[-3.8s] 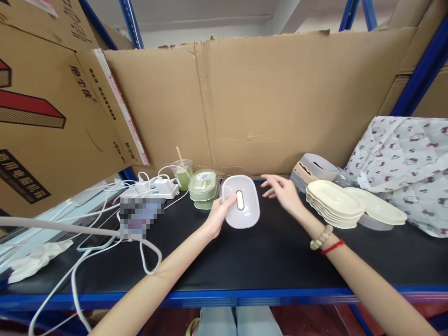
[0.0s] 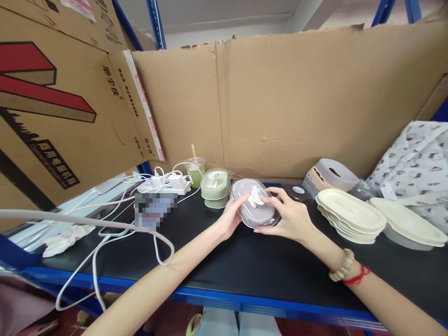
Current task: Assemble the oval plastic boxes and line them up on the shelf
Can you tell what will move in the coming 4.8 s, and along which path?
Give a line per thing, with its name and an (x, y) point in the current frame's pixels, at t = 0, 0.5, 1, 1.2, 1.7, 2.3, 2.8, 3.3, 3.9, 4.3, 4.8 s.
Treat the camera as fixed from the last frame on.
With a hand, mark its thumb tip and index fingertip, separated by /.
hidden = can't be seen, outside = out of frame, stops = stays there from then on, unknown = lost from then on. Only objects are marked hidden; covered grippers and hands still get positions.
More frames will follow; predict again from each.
grey slotted oval tray: (255, 206) (251, 207) (258, 220) (257, 218) (257, 216) (255, 215) (262, 218) (268, 220) (269, 220) (268, 221) (263, 215)
clear oval lid with sticker: (255, 201) (253, 203) (259, 216) (258, 215) (258, 213) (256, 213) (264, 215) (269, 216) (271, 216) (270, 217) (263, 210)
left hand: (250, 193)/(253, 191) (246, 192)/(249, 191) (257, 201)/(256, 198) (260, 204)/(253, 197) (262, 208)/(253, 194) (249, 193)/(248, 189) (242, 194)/(252, 195) (250, 197)/(252, 193) (251, 198)/(254, 196) (256, 197)/(256, 197) (258, 207)/(251, 197)
right hand: (254, 227)/(261, 199) (250, 233)/(257, 200) (256, 208)/(258, 196) (256, 214)/(261, 194) (257, 217)/(262, 192) (260, 206)/(260, 189) (256, 218)/(260, 185) (256, 214)/(266, 179) (256, 211)/(264, 180) (260, 205)/(262, 182) (262, 200)/(256, 200)

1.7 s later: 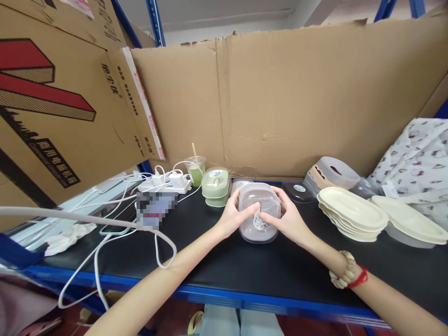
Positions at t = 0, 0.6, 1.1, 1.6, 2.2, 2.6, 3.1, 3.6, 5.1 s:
grey slotted oval tray: (259, 215) (257, 214) (264, 217) (269, 218) (271, 219) (270, 219) (264, 214) (253, 183) (253, 178)
clear oval lid with sticker: (260, 212) (257, 211) (265, 213) (271, 215) (272, 215) (272, 215) (265, 209) (253, 174) (252, 172)
left hand: (263, 206)/(254, 192) (250, 192)/(249, 187) (243, 193)/(254, 193) (251, 196)/(253, 192) (252, 197)/(255, 195) (258, 196)/(257, 195) (259, 206)/(252, 195) (218, 177)/(213, 167) (220, 181)/(216, 171)
right hand: (258, 216)/(263, 190) (261, 205)/(262, 188) (257, 216)/(262, 184) (257, 212)/(268, 178) (257, 210)/(266, 178) (261, 203)/(263, 180) (263, 198)/(258, 198) (255, 174)/(260, 169) (277, 194)/(291, 179)

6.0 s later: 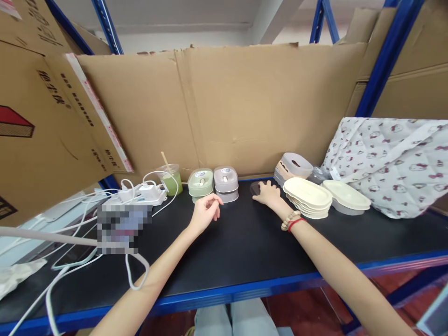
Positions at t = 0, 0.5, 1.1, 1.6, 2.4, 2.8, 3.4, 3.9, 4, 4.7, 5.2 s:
clear oval lid with sticker: (260, 189) (268, 191) (268, 191) (268, 191) (268, 191) (268, 191) (268, 191) (268, 191) (268, 191) (244, 172) (216, 188)
cream oval base: (307, 191) (316, 194) (306, 188) (235, 210) (230, 205) (230, 203) (214, 196) (218, 190) (218, 190) (226, 199) hidden
grey slotted oval tray: (297, 164) (297, 164) (297, 164) (297, 164) (294, 162) (296, 157) (213, 180) (217, 189) (217, 189) (224, 198) (210, 192)
left hand: (219, 202)/(221, 205) (218, 199)/(220, 202) (229, 200)/(229, 199) (234, 210)/(233, 205) (216, 190)/(228, 192) (216, 190)/(227, 190) (211, 183)/(215, 180) (213, 196)/(211, 189) (212, 196)/(210, 189) (217, 186)/(220, 185) (216, 188)/(212, 182)
right hand: (254, 197)/(259, 186) (286, 183)/(280, 181) (281, 176)/(272, 165) (236, 183)/(232, 175) (287, 172)/(293, 163) (286, 165)/(289, 161) (223, 202)/(222, 192) (223, 194)/(226, 188) (222, 191)/(225, 187) (239, 179)/(243, 166) (219, 198)/(221, 182)

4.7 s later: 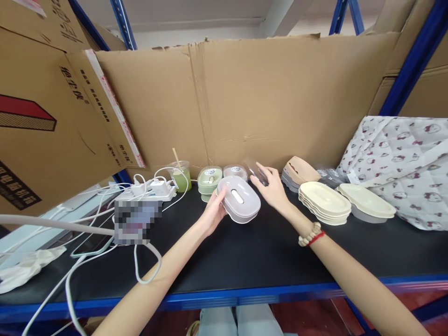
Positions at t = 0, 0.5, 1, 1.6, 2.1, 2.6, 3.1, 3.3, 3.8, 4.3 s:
clear oval lid with sticker: (257, 172) (231, 188) (231, 199) (269, 176) (257, 184) stops
grey slotted oval tray: (239, 198) (227, 192) (229, 202) (268, 182) (256, 189) (261, 187) stops
pink slotted oval tray: (302, 169) (302, 169) (302, 169) (302, 169) (302, 169) (302, 169) (303, 170) (302, 168) (231, 194) (239, 200)
left hand: (228, 185)/(230, 184) (228, 187)/(222, 180) (228, 187)/(225, 183) (219, 185)/(225, 187) (219, 188)/(225, 188) (224, 190)/(228, 192) (230, 193)/(234, 193) (231, 193)/(234, 194) (222, 186)/(229, 184) (229, 187)/(235, 190)
right hand: (251, 178)/(255, 165) (230, 197)/(232, 180) (228, 201)/(234, 186) (269, 173)/(272, 171) (256, 190)/(264, 175) (301, 173)/(299, 174) (289, 175)/(298, 170) (292, 171)/(296, 170) (235, 207)/(232, 177) (318, 182)/(313, 180)

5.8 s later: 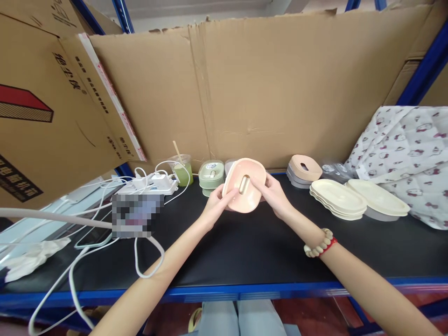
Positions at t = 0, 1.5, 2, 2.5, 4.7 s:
pink slotted oval tray: (244, 185) (246, 210) (249, 215) (249, 202) (238, 188)
cream oval base: (244, 187) (250, 208) (250, 212) (247, 201) (229, 189)
clear oval lid with sticker: (337, 172) (333, 169) (342, 164) (351, 159) (264, 149)
left hand: (242, 190)/(237, 186) (233, 191)/(247, 198) (236, 193)/(252, 202) (234, 188)/(246, 190) (225, 180)/(238, 177)
right hand: (246, 179)/(249, 175) (322, 172)/(341, 167) unknown

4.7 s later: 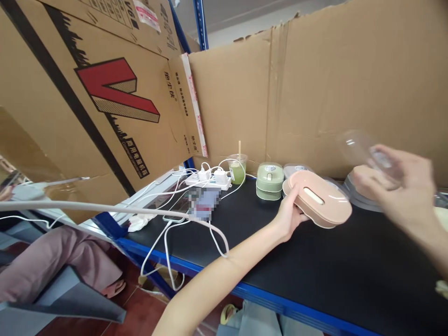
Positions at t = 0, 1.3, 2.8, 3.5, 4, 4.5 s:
pink slotted oval tray: (318, 198) (313, 205) (291, 212) (298, 219) (295, 202) (293, 188)
clear oval lid with sticker: (369, 156) (319, 203) (293, 210) (301, 219) (298, 201) (297, 185)
right hand: (356, 175)/(371, 151) (322, 189)/(309, 197) unknown

